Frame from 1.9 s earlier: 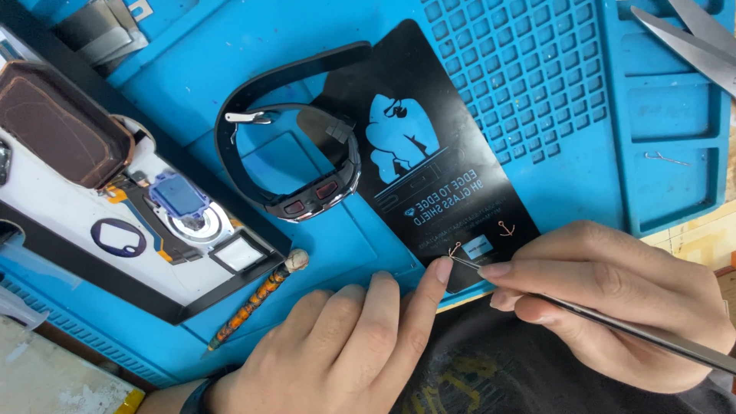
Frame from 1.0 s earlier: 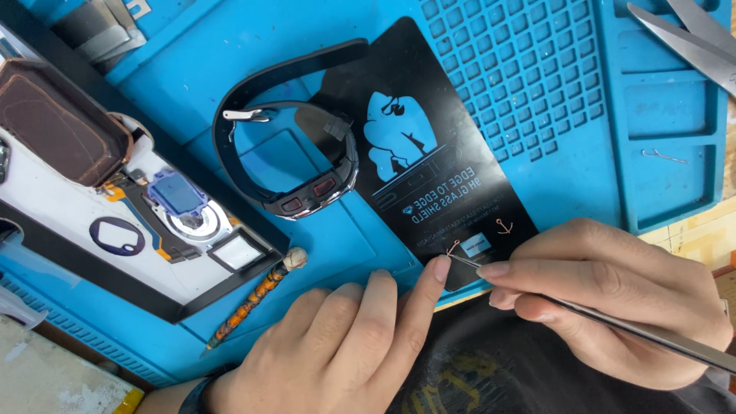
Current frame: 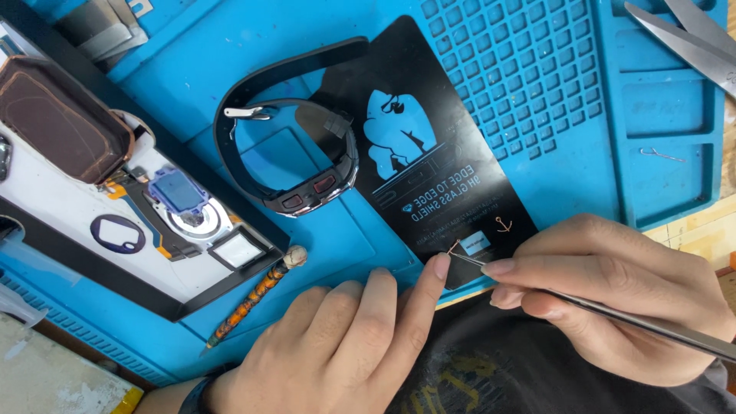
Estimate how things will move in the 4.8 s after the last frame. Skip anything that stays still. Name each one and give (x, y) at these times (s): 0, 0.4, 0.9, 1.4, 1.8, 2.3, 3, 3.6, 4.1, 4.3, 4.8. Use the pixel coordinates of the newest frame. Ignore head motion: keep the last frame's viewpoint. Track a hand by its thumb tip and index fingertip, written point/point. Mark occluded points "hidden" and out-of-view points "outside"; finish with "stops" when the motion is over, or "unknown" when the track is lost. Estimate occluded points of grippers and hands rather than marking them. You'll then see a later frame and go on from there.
metal tweezers: (609, 313) (610, 311) (612, 313) (598, 309) (595, 299) (591, 296) stops
left hand: (404, 305)/(443, 264) (396, 300)/(438, 260) (402, 306)/(438, 263) (387, 299)/(420, 253) (383, 299)/(416, 253) (383, 295)/(415, 252) (396, 305)/(429, 264) stops
right hand: (532, 308)/(492, 260) (536, 309)/(498, 263) (524, 308)/(486, 258) (525, 309)/(476, 262) (519, 306)/(470, 258) (515, 306)/(469, 257) stops

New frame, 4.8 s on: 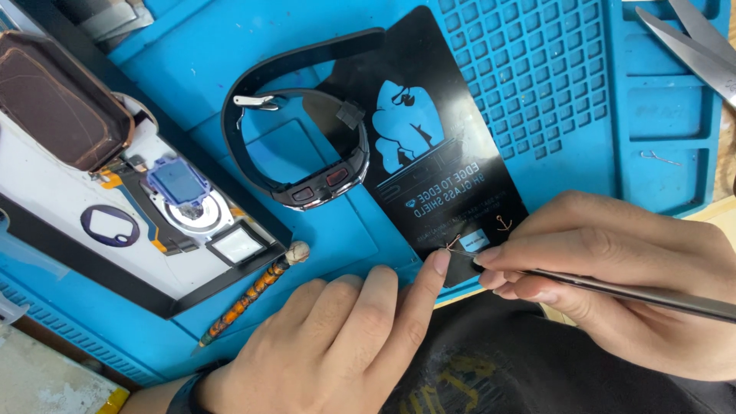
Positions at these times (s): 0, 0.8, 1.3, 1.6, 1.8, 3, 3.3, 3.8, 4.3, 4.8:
metal tweezers: (609, 289) (614, 289) (612, 287) (612, 284) (658, 313) (596, 371) (597, 370) (602, 368) (608, 364) (613, 362)
left hand: (408, 305)/(442, 257) (405, 304)/(444, 259) (408, 303)/(442, 258) (404, 304)/(441, 259) (397, 309)/(445, 264) (399, 314)/(448, 264) stops
right hand: (528, 297)/(482, 254) (528, 298)/(481, 254) (525, 297)/(480, 254) (544, 297)/(492, 248) (588, 322)/(533, 272) (508, 313)/(510, 277) (514, 311)/(507, 277) (516, 309)/(509, 274) (516, 308)/(513, 269) (525, 310)/(514, 275)

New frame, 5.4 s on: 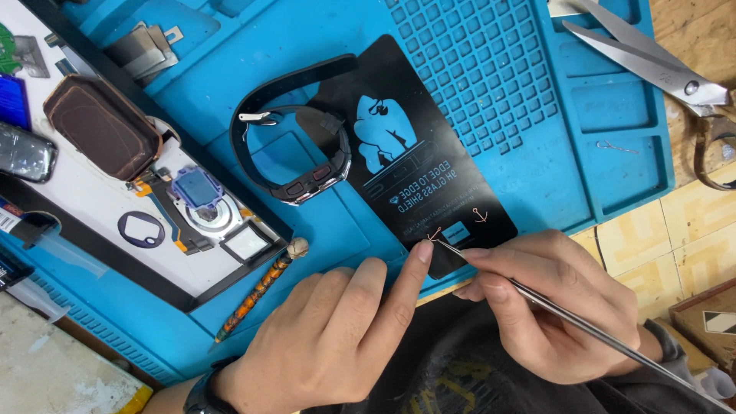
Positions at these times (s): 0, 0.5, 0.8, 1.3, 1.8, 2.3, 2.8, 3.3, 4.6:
metal tweezers: (566, 317) (589, 318) (612, 330) (623, 331) (622, 323) (591, 299) (579, 290) (591, 294) (558, 323)
left hand: (382, 290)/(425, 247) (391, 296)/(423, 248) (395, 290)/(428, 251) (410, 286)/(436, 246) (398, 299)/(419, 255) (374, 284)/(408, 238) (394, 285)/(415, 231) (395, 273)/(413, 216) (405, 268)/(427, 215)
right hand: (488, 275)/(480, 250) (502, 279)/(485, 256) (513, 291)/(495, 260) (518, 291)/(511, 251) (488, 283)/(475, 241) (516, 271)/(504, 247) (510, 252)/(498, 234) (511, 256)/(493, 239) (482, 282)/(486, 255)

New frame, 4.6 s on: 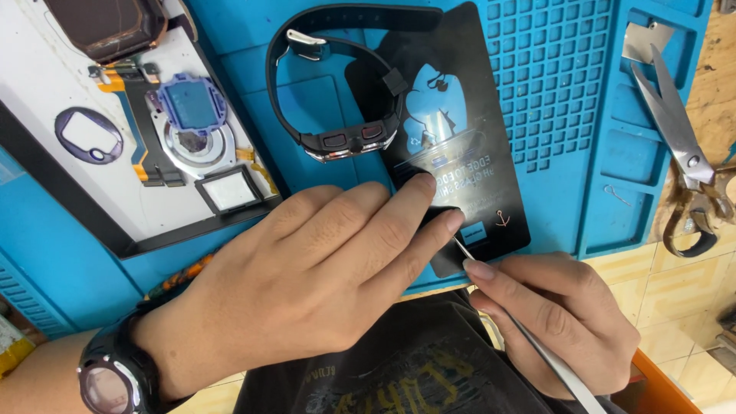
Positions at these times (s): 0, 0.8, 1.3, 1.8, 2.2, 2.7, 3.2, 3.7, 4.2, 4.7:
metal tweezers: (541, 348) (543, 346) (553, 332) (556, 328) (569, 327) (579, 330) (571, 329) (574, 331) (587, 314) (543, 309)
tiny copper wire anchor: hidden hidden hidden hidden hidden hidden hidden hidden (476, 218) (458, 210)
left hand: (419, 262)/(450, 210) (426, 254)/(457, 204) (422, 254)/(454, 208) (422, 256)/(450, 209) (418, 253)/(453, 214) (430, 247)/(466, 210) (431, 249)/(465, 209) (428, 248)/(459, 211) (429, 289)/(459, 243) (417, 269)/(450, 231)
right hand: (468, 293)/(482, 266) (472, 287)/(485, 265) (495, 303)/(501, 269) (495, 296)/(496, 259) (508, 290)/(508, 261) (505, 294)/(506, 257) (501, 293)/(500, 257) (502, 294)/(499, 256) (518, 296)/(518, 255) (472, 282)/(479, 254)

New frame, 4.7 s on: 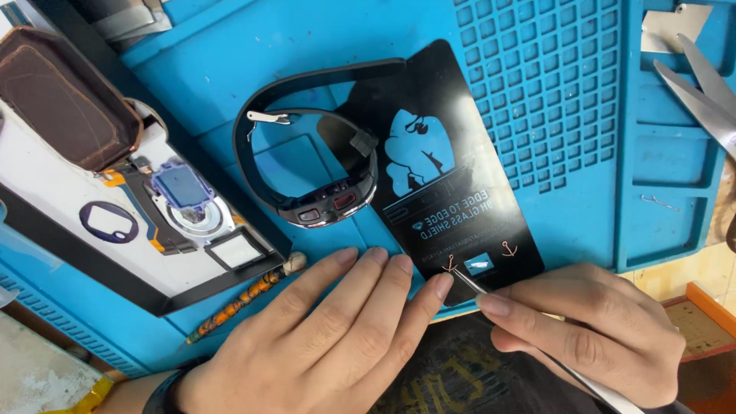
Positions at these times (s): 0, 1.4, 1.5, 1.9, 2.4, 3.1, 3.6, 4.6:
metal tweezers: (558, 362) (579, 358) (578, 359) outside outside (597, 396) (598, 396) (605, 394)
tiny copper wire anchor: (450, 265) (459, 271) (457, 272) (443, 296) (444, 305) (446, 281) (448, 279) (452, 274)
left hand: (410, 332)/(446, 282) (404, 333)/(446, 282) (407, 335)/(446, 282) (391, 351)/(421, 306) (398, 363)/(429, 320) (403, 358)/(431, 300) (409, 353)/(435, 296) (410, 353)/(435, 292)
right hand: (481, 328)/(484, 299) (506, 337)/(506, 297) (507, 340)/(504, 297) (613, 410)/(591, 336) (498, 358)/(506, 323) (497, 340)/(492, 304) (495, 342)/(494, 304) (501, 337)/(497, 299)

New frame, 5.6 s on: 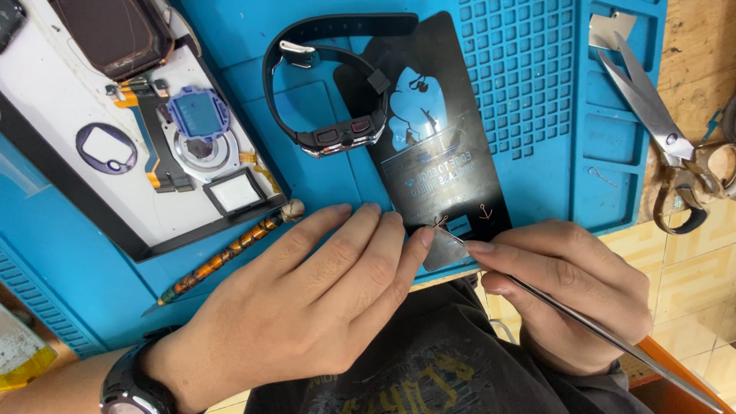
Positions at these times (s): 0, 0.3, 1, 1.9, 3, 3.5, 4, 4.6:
metal tweezers: (573, 314) (573, 314) (606, 298) (647, 351) hidden hidden hidden hidden
left hand: (404, 280)/(428, 233) (406, 281)/(427, 232) (383, 290)/(413, 250) (386, 284)/(336, 289) (345, 377)/(295, 365) outside unknown
right hand: (480, 282)/(483, 245) (480, 282)/(480, 246) (489, 249)/(494, 201) (507, 302)/(489, 276) unknown

